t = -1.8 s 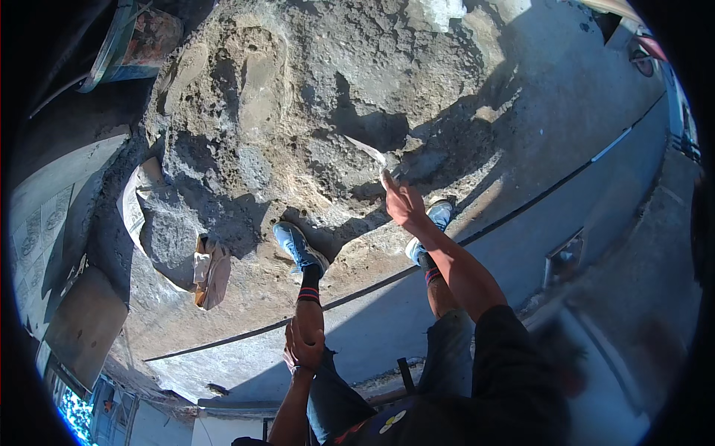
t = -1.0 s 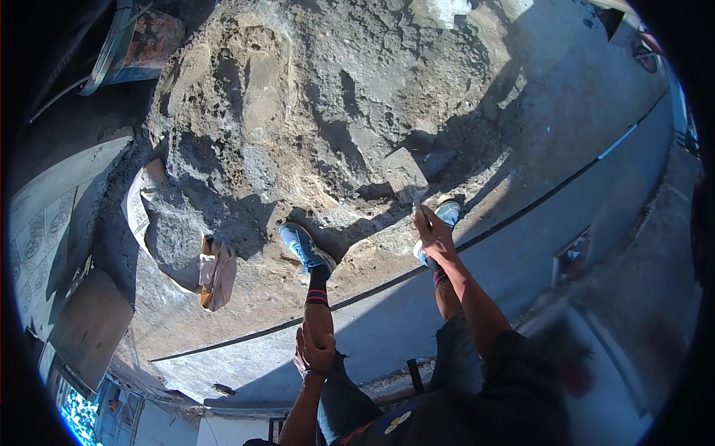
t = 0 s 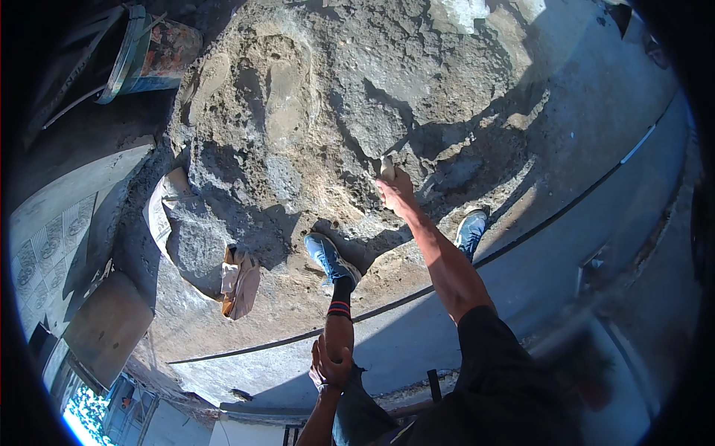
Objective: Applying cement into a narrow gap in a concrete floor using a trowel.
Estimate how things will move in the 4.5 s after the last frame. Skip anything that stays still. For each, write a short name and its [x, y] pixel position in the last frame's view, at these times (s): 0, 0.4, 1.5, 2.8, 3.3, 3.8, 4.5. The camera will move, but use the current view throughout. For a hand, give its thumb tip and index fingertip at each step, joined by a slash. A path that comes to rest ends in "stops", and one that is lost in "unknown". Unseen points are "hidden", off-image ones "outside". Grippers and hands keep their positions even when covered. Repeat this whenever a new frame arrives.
metal trowel with a wooden handle: [383, 151] [405, 157] [691, 266] hidden hidden [675, 132] [652, 120]
left hand: [345, 350]/[320, 335] [339, 342]/[315, 326] [476, 321]/[461, 306] [663, 204]/[659, 203] unknown
right hand: [374, 179]/[380, 178] [398, 206]/[406, 190] [678, 308]/[678, 290] unknown

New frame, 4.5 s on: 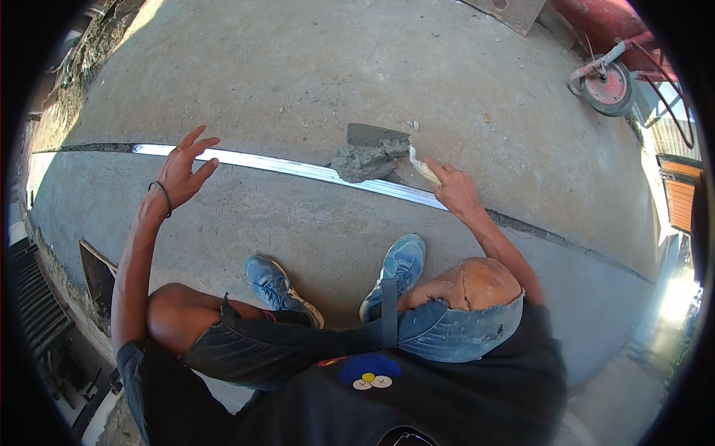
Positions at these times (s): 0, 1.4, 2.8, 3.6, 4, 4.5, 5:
metal trowel with a wooden handle: [393, 148] [381, 192] [378, 140] [423, 142] [388, 162] [381, 168] [383, 157]
left hand: [214, 166]/[214, 144] [190, 188]/[188, 165] [193, 189]/[193, 164] [196, 192]/[199, 168] [187, 196]/[190, 172] stops
right hand: [436, 187]/[429, 162] [399, 240]/[401, 226] [407, 172]/[408, 151] [440, 180]/[445, 164] [417, 191]/[413, 169] [413, 198]/[407, 177] [410, 197]/[408, 175]

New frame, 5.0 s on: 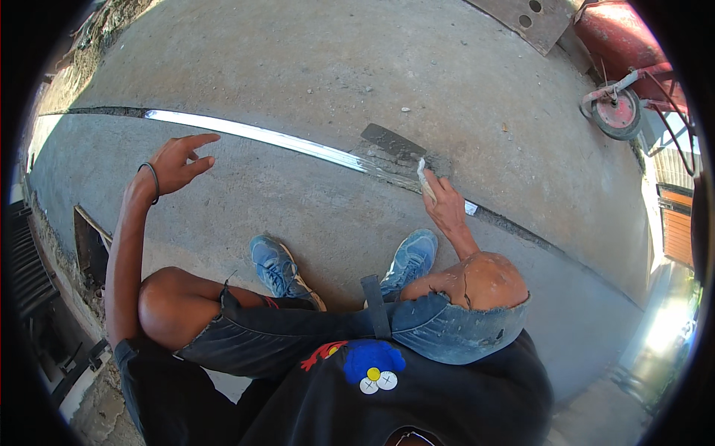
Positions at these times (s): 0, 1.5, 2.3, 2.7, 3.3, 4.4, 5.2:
metal trowel with a wooden handle: [404, 151] [383, 119] [461, 196] [384, 160] [423, 150] [502, 176] [317, 135]
right hand: [426, 193]/[427, 171] [409, 162]/[405, 145] [438, 224]/[450, 220] [368, 190]/[384, 181] [454, 183]/[458, 164] [523, 198]/[521, 185] [324, 166]/[333, 161]

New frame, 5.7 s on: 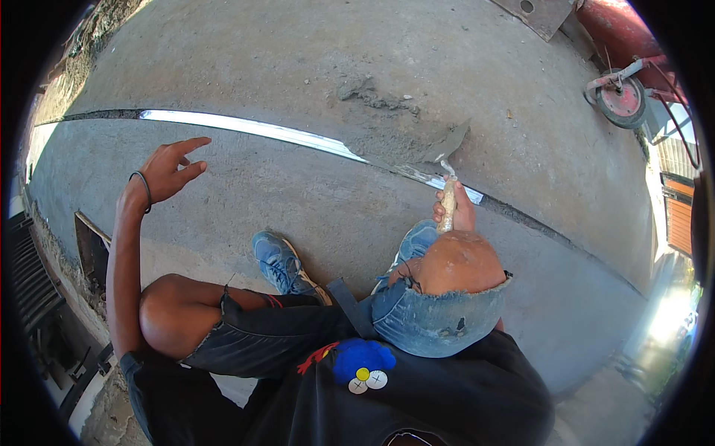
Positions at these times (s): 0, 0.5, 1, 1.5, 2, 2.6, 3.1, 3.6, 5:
metal trowel with a wooden handle: [449, 156] [460, 162] [359, 125] [413, 141] [446, 154] [368, 99] [336, 117] [464, 133] [411, 125]
right hand: [452, 183]/[445, 179] [490, 184]/[487, 167] [393, 145]/[389, 128] [447, 158]/[441, 141] [478, 178]/[474, 161] [406, 112]/[396, 96] [371, 126]/[359, 111] [495, 158]/[490, 141] [435, 167]/[432, 146]

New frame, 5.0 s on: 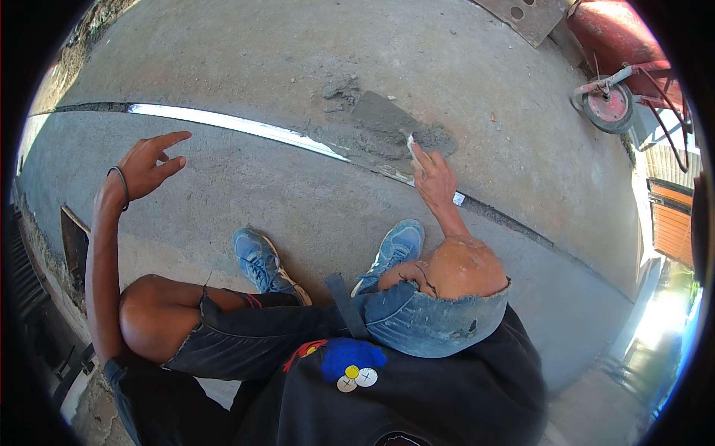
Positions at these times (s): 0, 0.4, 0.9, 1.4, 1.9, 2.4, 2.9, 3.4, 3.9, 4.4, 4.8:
metal trowel with a wooden handle: [394, 125] [397, 136] [387, 143] [368, 130] [341, 129] [472, 174] [325, 114] [432, 166] [469, 134] [469, 144] [423, 109]
left hand: [180, 160]/[184, 134] [181, 160]/[186, 132] [180, 159]/[186, 133] [187, 155]/[192, 129] [190, 152]/[195, 124] [191, 148]/[196, 122] [189, 153]/[194, 126] [188, 154]/[193, 127] [186, 157]/[191, 127] [193, 151]/[199, 123] [185, 158]/[189, 130]
right hand: [417, 167]/[415, 146] [420, 181]/[414, 160] [412, 184]/[410, 163] [395, 164]/[397, 147] [374, 125]/[370, 121] [500, 172]/[498, 169] [361, 115]/[360, 111] [460, 162]/[456, 158] [507, 151]/[500, 139] [502, 150]/[500, 146] [416, 117]/[421, 117]

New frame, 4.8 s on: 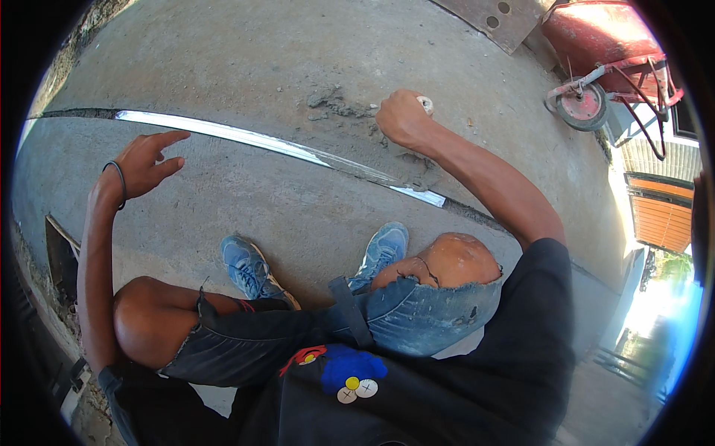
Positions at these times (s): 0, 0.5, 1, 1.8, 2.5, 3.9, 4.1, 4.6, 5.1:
metal trowel with a wooden handle: [404, 115] [410, 111] [384, 151] [346, 155] [367, 159] [349, 134] [390, 124] [392, 134] [372, 164]
right hand: [398, 123]/[403, 123] [418, 102]/[422, 101] [387, 152]/[391, 161] [355, 181]/[360, 166] [379, 197]/[382, 175] [363, 156]/[364, 146] [401, 134]/[404, 136] [401, 133]/[407, 144] [393, 188]/[394, 179]

